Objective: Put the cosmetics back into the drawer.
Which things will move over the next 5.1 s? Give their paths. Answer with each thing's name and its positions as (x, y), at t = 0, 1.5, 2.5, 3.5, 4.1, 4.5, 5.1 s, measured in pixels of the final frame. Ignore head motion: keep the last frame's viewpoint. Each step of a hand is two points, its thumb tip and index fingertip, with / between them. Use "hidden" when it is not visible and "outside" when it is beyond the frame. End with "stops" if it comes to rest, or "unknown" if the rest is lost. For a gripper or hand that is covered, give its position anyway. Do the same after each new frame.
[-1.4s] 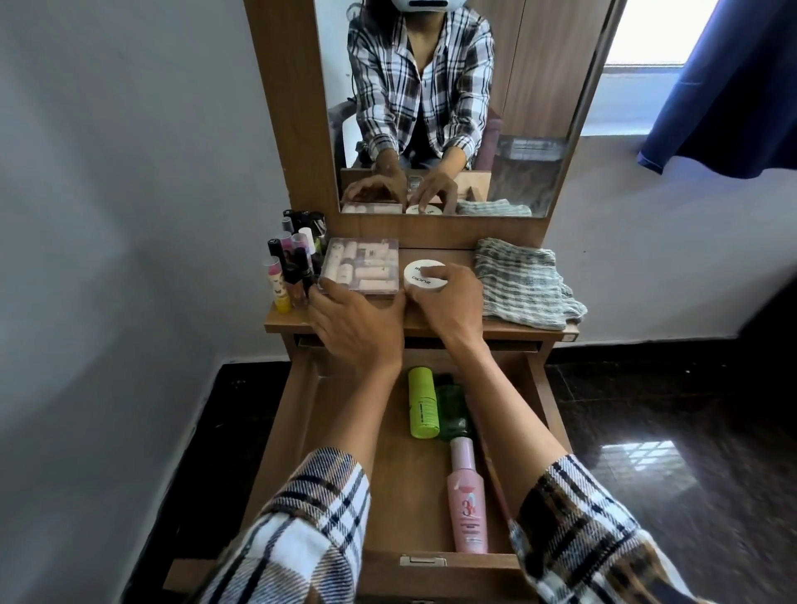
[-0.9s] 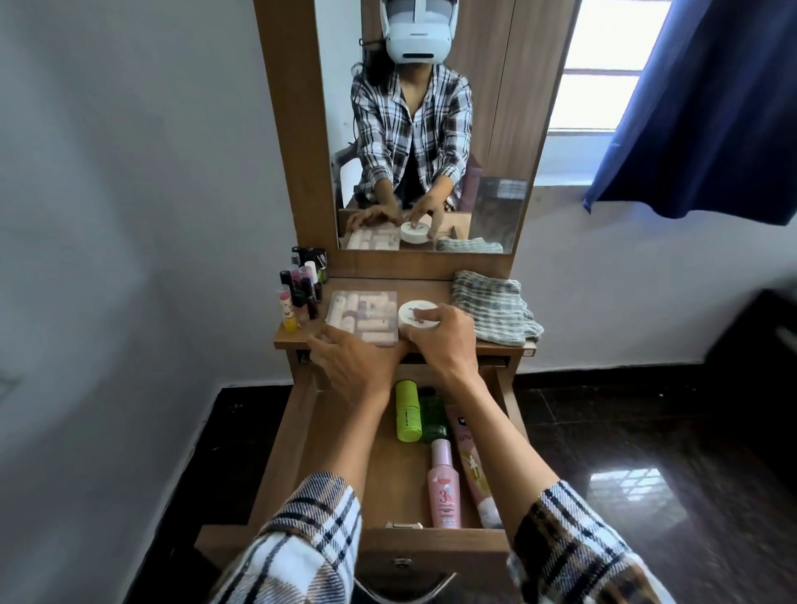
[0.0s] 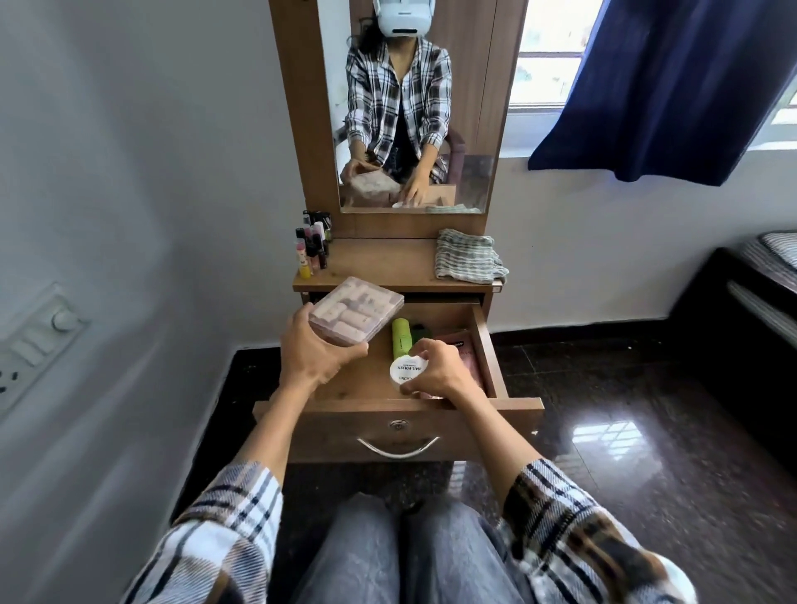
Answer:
clear plastic box of press-on nails: (356, 310) (363, 332) (358, 345) (359, 345) (361, 344) (361, 345) (351, 338)
left hand: (372, 347)/(316, 309) (348, 370)/(335, 309) (336, 370)/(341, 333) (338, 369)/(342, 338) (342, 359)/(340, 340) (342, 358)/(339, 339) (354, 346)/(353, 300)
right hand: (401, 393)/(409, 358) (394, 331)/(397, 329) (387, 347)/(387, 344) (383, 341)/(381, 338) (404, 338)/(400, 325) (401, 339)/(404, 328) (396, 342)/(391, 314)

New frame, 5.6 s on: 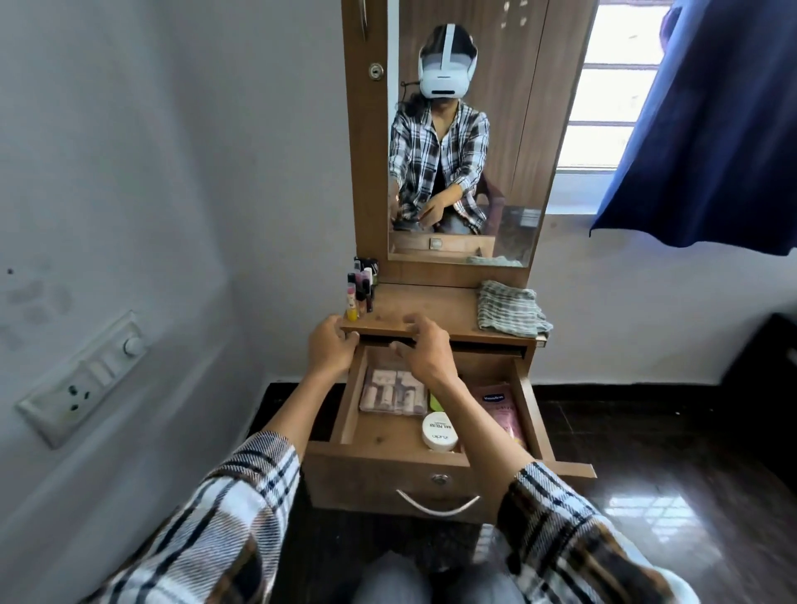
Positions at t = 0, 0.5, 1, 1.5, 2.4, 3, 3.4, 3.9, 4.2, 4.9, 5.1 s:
yellow lip balm with pink cap: (351, 303) (351, 303) (353, 301) (369, 329) hidden hidden hidden (361, 407) stops
small peach nail polish with black cap: (361, 303) (361, 303) (363, 302) (379, 335) (376, 404) stops
beige nail polish with tall black cap: (351, 281) (351, 281) (351, 281) (351, 281) (351, 281) (351, 281) (351, 281) (351, 281) (351, 281) (357, 296) (365, 310)
dark red nail polish with black cap: (369, 296) (369, 296) (369, 296) (369, 296) (369, 296) (369, 296) (369, 296) (369, 296) (369, 296) (368, 302) (376, 318)
left hand: (353, 330)/(343, 318) (352, 308)/(338, 299) (357, 310)/(353, 300) (370, 343)/(376, 330) (362, 393)/(364, 397) (365, 399)/(370, 390) (363, 391)/(374, 385) (369, 386)/(371, 350) (364, 308)/(344, 289) (365, 305)/(363, 305) (371, 321)/(368, 312)
right hand: (396, 344)/(402, 319) (374, 310)/(370, 300) (367, 309)/(364, 299) (383, 342)/(379, 328) (377, 408)/(375, 400) (377, 405)/(374, 400) (380, 406)/(376, 399) (397, 389)/(392, 378) (378, 311)/(384, 297) (365, 305)/(369, 300) (373, 321)/(372, 310)

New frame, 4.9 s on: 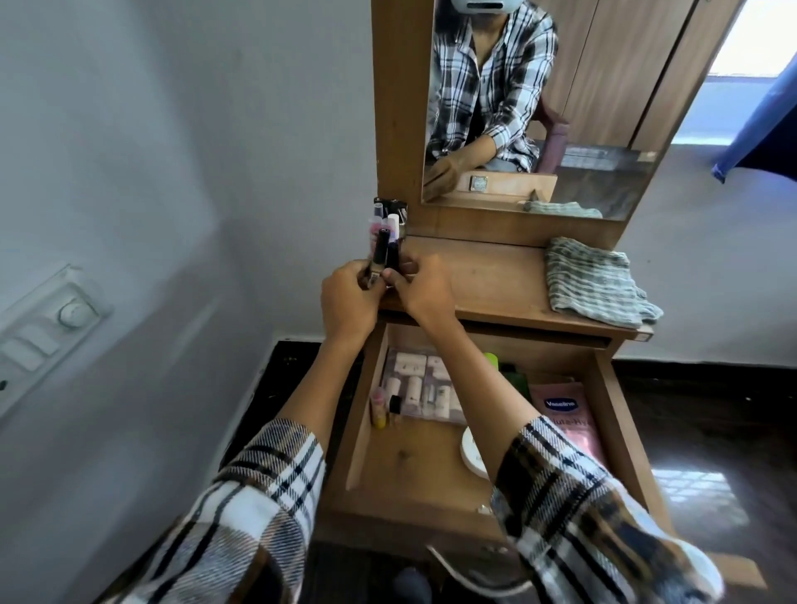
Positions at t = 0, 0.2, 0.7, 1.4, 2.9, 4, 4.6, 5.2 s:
beige nail polish with tall black cap: (377, 259) (389, 281) (407, 390) (384, 427) (374, 427) (371, 433) stops
dark red nail polish with black cap: (392, 263) (403, 288) (424, 396) (396, 428) (394, 422) (397, 436) stops
red lip balm with pink cap: (375, 232) (375, 232) (375, 232) (375, 232) (375, 232) (375, 232) (378, 242) (390, 293)
blue lip balm with pink cap: hidden (389, 247) (389, 247) (389, 247) (389, 247) (389, 247) (391, 244) (406, 293)
left hand: (388, 268)/(385, 269) (397, 295)/(393, 281) (422, 415)/(414, 384) (396, 425)/(384, 417) (380, 424)/(381, 386) (367, 275)/(348, 246) (378, 252)/(371, 232) (390, 309)/(389, 286)
right hand: (388, 269)/(394, 260) (400, 296)/(399, 279) (423, 419)/(424, 393) (397, 452)/(400, 420) (393, 437)/(401, 420) (392, 261)/(412, 247) (392, 251)/(397, 242) (398, 313)/(403, 295)

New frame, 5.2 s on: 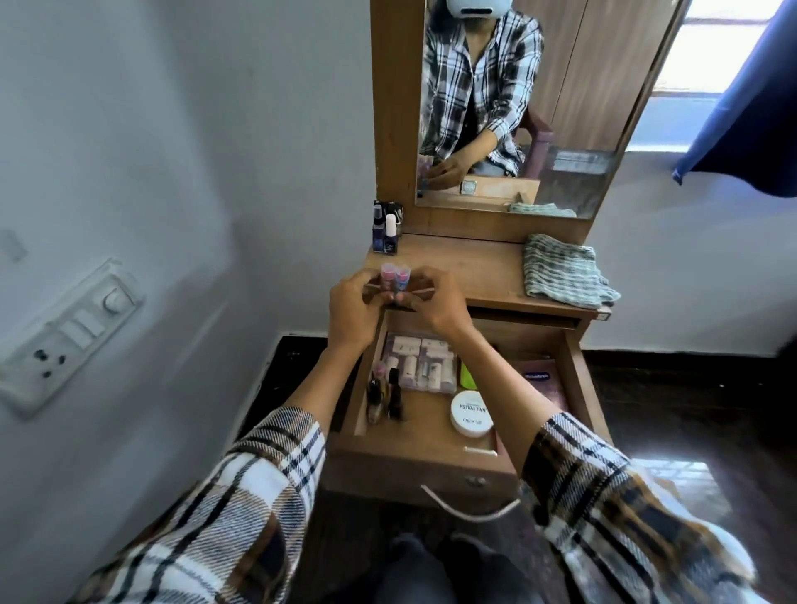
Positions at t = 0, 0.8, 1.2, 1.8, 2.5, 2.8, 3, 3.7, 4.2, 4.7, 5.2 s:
red lip balm with pink cap: (389, 279) (390, 372) (384, 383) (382, 398) (379, 402) (379, 402) (379, 404) (371, 417) stops
blue lip balm with pink cap: (402, 280) (404, 377) (399, 391) (396, 404) (391, 408) (390, 408) (390, 410) (388, 418) stops
dark blue nail polish bottle: (377, 234) (377, 234) (377, 234) (377, 234) (377, 234) (377, 234) (377, 234) (377, 234) (377, 232) (388, 254) (408, 386)
dark nail polish with white cap: (391, 234) (391, 234) (391, 234) (391, 234) (391, 234) (391, 234) (391, 234) (391, 234) (390, 232) (403, 254) (427, 388)
left hand: (389, 294)/(388, 275) (394, 392)/(389, 366) (394, 410)/(386, 370) (388, 410)/(382, 400) (389, 406)/(377, 398) (391, 409)/(378, 398) (390, 410)/(378, 392) (388, 296)/(380, 287) (380, 243)/(373, 228) (392, 263)/(384, 250) (413, 394)/(418, 363)
right hand: (395, 297)/(399, 282) (397, 401)/(403, 372) (391, 417)/(399, 389) (390, 420)/(395, 400) (392, 411)/(390, 403) (388, 411)/(394, 402) (393, 412)/(399, 405) (392, 306)/(394, 297) (391, 240)/(397, 228) (400, 263)/(401, 250) (423, 403)/(426, 375)

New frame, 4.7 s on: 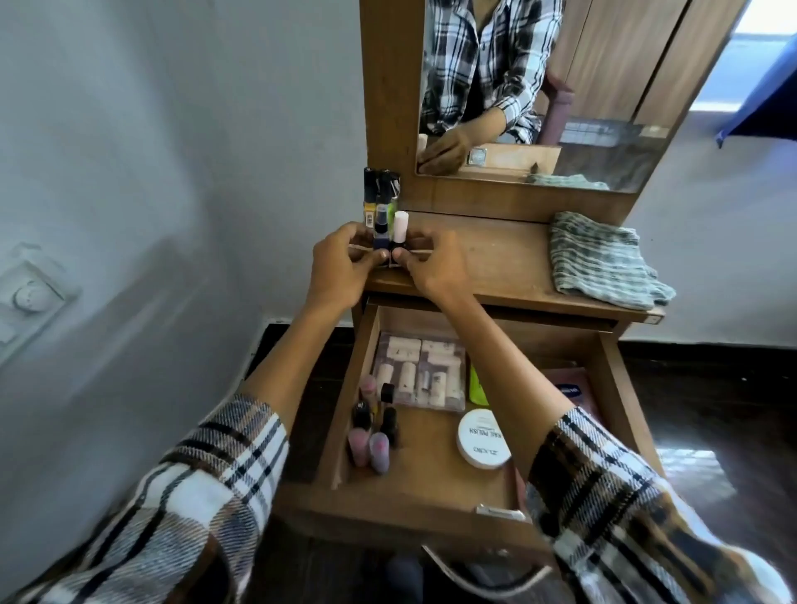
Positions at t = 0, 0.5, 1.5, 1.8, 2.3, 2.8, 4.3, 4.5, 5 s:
dark blue nail polish bottle: (381, 237) (405, 421) (354, 446) (359, 462) (359, 463) (355, 463) hidden (349, 465) (349, 465)
dark nail polish with white cap: (400, 237) (431, 427) (380, 464) (376, 472) (374, 477) (374, 472) hidden (375, 471) (375, 471)
orange nail polish with black cap: (370, 207) (370, 207) (370, 207) (370, 207) (370, 207) (370, 207) (373, 209) (375, 218) (438, 367)
green nail polish with black cap: (382, 205) (382, 205) (382, 205) (382, 205) (382, 205) (382, 205) (390, 209) (394, 217) (464, 367)
left hand: (385, 249)/(375, 232) (411, 433)/(418, 388) (361, 464)/(366, 447) (367, 461)/(359, 459) (372, 468)/(372, 456) (363, 471)/(367, 450) (369, 220)/(363, 200) (372, 236)/(368, 215) (441, 389)/(441, 345)
right hand: (396, 249)/(398, 232) (425, 443)/(428, 402) (381, 460)/(375, 450) (373, 467)/(378, 466) (382, 470)/(387, 470) (390, 470)/(396, 471) (379, 229)/(390, 202) (383, 243)/(395, 217) (443, 397)/(452, 346)

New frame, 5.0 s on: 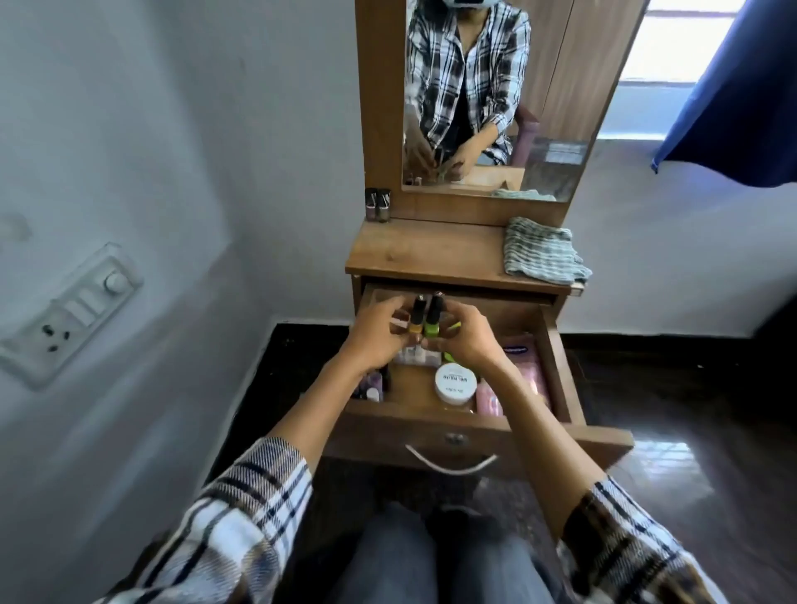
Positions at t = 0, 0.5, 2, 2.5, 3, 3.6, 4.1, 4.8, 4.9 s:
orange nail polish with black cap: (416, 320) (410, 351) (400, 354) stops
green nail polish with black cap: (433, 319) (425, 351) (413, 355) stops
brown nail polish with patterned black cap: (371, 204) (371, 204) (371, 204) (371, 204) (375, 207) (410, 298) (399, 368) (402, 380) (402, 380)
brown nail polish with patterned black cap: (384, 205) (384, 205) (384, 205) (384, 205) (388, 207) (426, 299) (419, 373) (413, 383) (413, 383)
left hand: (419, 337)/(419, 308) (418, 369)/(409, 341) (393, 303)/(402, 277) (368, 221)/(368, 214) (374, 213)/(370, 208) (416, 313)/(410, 292) (414, 378)/(400, 351) (413, 386)/(406, 372) (412, 385)/(406, 369)
right hand: (420, 343)/(427, 310) (418, 378)/(424, 353) (407, 324)/(411, 290) (388, 225)/(398, 213) (381, 216)/(392, 205) (420, 319)/(425, 290) (414, 394)/(421, 368) (414, 400)/(419, 379) (414, 400)/(420, 379)

